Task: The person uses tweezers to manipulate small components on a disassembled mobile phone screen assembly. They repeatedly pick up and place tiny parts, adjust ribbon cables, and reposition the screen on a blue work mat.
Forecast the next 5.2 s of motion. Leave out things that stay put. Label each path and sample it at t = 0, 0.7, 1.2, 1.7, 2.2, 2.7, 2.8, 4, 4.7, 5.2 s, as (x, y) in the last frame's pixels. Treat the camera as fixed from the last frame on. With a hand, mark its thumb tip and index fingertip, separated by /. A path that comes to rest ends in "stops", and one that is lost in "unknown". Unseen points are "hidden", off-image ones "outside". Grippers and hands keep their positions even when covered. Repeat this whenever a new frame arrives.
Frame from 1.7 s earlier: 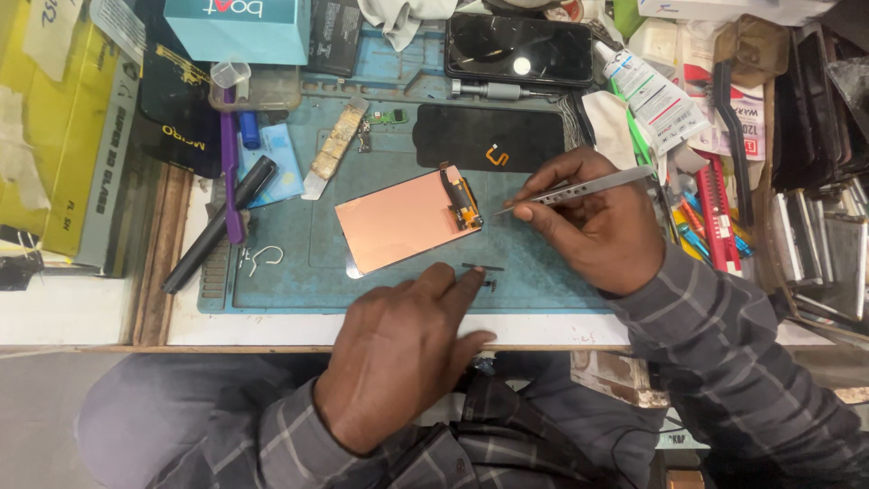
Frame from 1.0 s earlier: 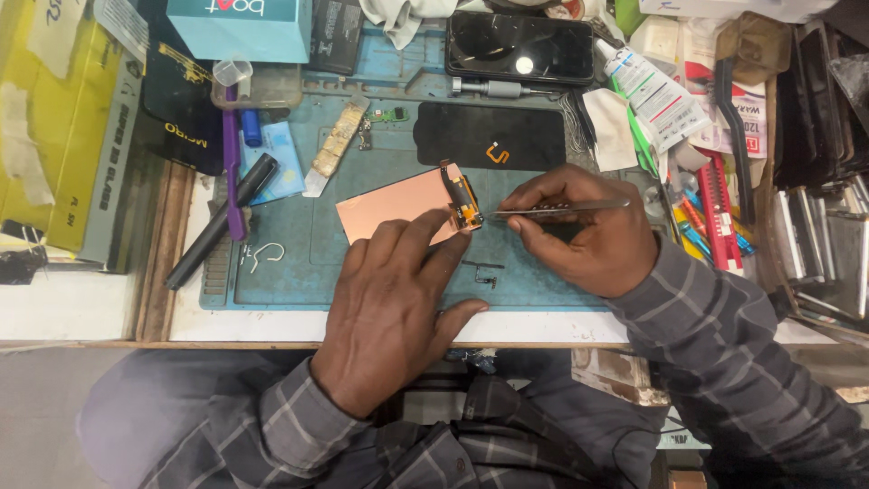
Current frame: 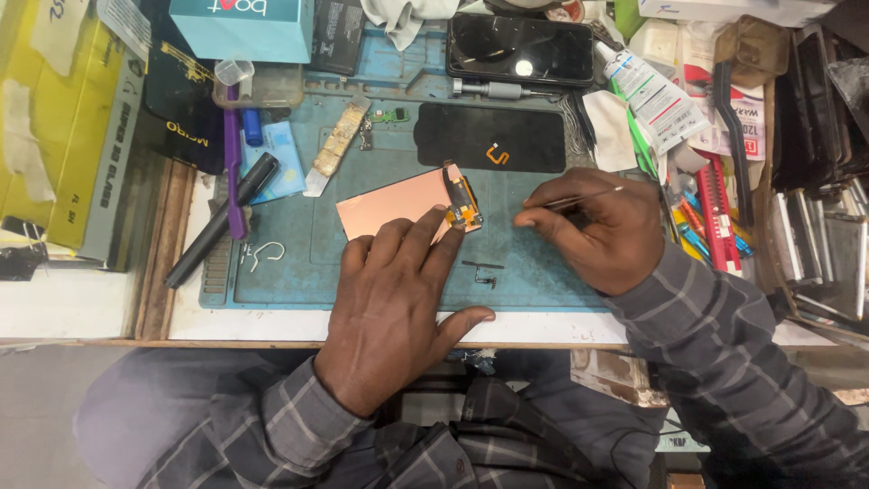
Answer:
copper-backed phone screen assembly: (409, 215) (413, 217) (413, 223) (408, 223) (406, 224) (408, 231) (407, 232) (398, 232) (404, 242) (412, 255)
metal tweezers: (568, 202) (557, 205) (545, 173) (537, 181) (540, 188) (514, 242) (510, 245) (540, 232) (522, 280) (524, 303)
left hand: (488, 320)/(454, 226) (430, 256)/(411, 173) (429, 264)/(409, 184) (417, 267)/(406, 189) (421, 277)/(409, 186) (426, 280)/(414, 190) (428, 280)/(415, 190) (434, 269)/(409, 190) (441, 292)/(424, 204) (471, 309)/(442, 214)
right hand: (521, 217)/(533, 205) (526, 201)/(531, 176) (539, 192)/(542, 191) (533, 193)/(531, 186) (529, 196)/(527, 190) (516, 255)/(484, 211) (515, 260)/(481, 212) (525, 251)/(521, 236) (501, 282)/(489, 264) (500, 303)/(482, 284)

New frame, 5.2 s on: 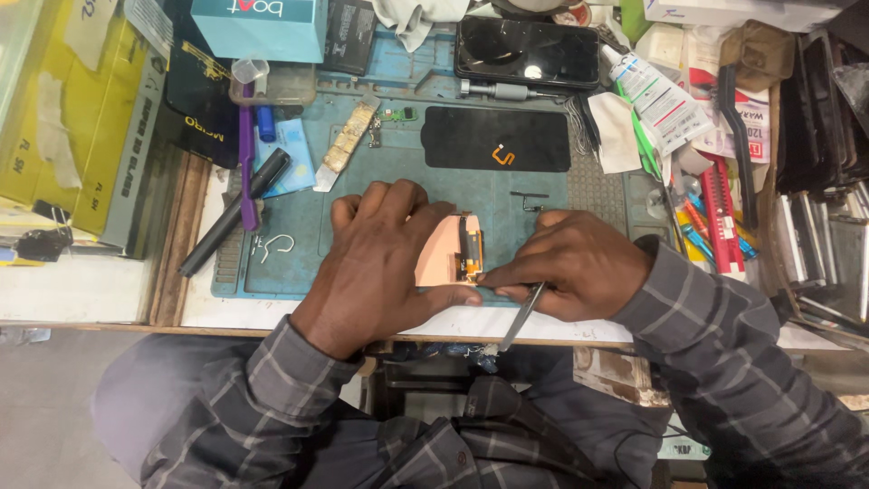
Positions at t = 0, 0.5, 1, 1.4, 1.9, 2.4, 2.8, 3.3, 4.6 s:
copper-backed phone screen assembly: (422, 251) (428, 259) (438, 261) (428, 253) (467, 250) (484, 251) (489, 245) (491, 250) (432, 248)
metal tweezers: (531, 302) (542, 267) (535, 250) (555, 227) (564, 260) (558, 253) (558, 252) (556, 258) (531, 198)
left hand: (479, 305)/(452, 213) (476, 254)/(452, 229) (469, 239)/(461, 230) (464, 224)/(456, 222) (478, 226)/(486, 195) (503, 242)/(506, 197) (509, 253)/(478, 245) (511, 256)/(481, 251) (452, 247)/(443, 207)
right hand: (507, 301)/(490, 283) (515, 260)/(509, 248) (516, 240)/(507, 225) (524, 217)/(521, 201) (519, 280)/(511, 251) (516, 259)/(519, 253) (517, 262)/(522, 261) (517, 266)/(525, 257) (533, 211)/(525, 195)

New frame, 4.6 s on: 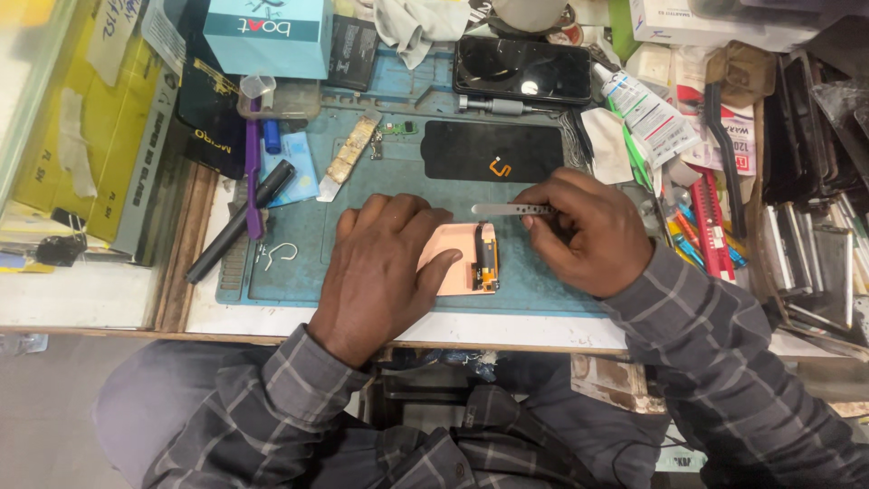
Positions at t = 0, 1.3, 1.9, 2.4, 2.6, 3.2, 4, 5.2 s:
metal tweezers: (530, 209) (522, 305) (523, 303) (552, 254) (536, 224) (549, 166) (561, 181) (545, 234)
left hand: (454, 257)/(445, 218) (452, 269)/(443, 224) (459, 274)/(442, 196) (459, 274)/(445, 206) (461, 272)/(447, 211) (464, 283)/(454, 276) stops
right hand: (531, 221)/(524, 206) (498, 297)/(481, 277) (499, 299)/(479, 282) (522, 244)/(506, 231) (526, 238)/(511, 216) (557, 193)/(560, 166) (563, 191)/(554, 175) (520, 252)/(522, 242)

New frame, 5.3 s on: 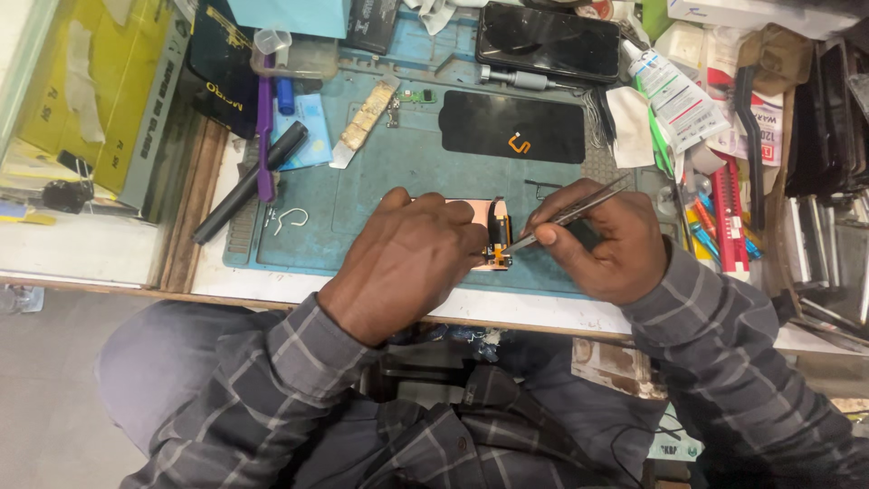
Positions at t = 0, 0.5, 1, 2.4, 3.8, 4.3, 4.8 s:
metal tweezers: (566, 216) (558, 223) (545, 232) (552, 250) (554, 183) (563, 183) (547, 197)
left hand: (473, 260)/(467, 257) (462, 253)/(473, 248) (453, 251)/(470, 250) (451, 262)/(473, 250) (485, 270)/(493, 211) (495, 289)/(491, 210) (505, 290)/(497, 205)
right hand: (540, 231)/(542, 221) (531, 240)/(534, 224) (524, 250)/(524, 234) (524, 262)/(526, 248) (531, 200)/(528, 147) (548, 195)/(543, 177) (537, 211)/(536, 192)

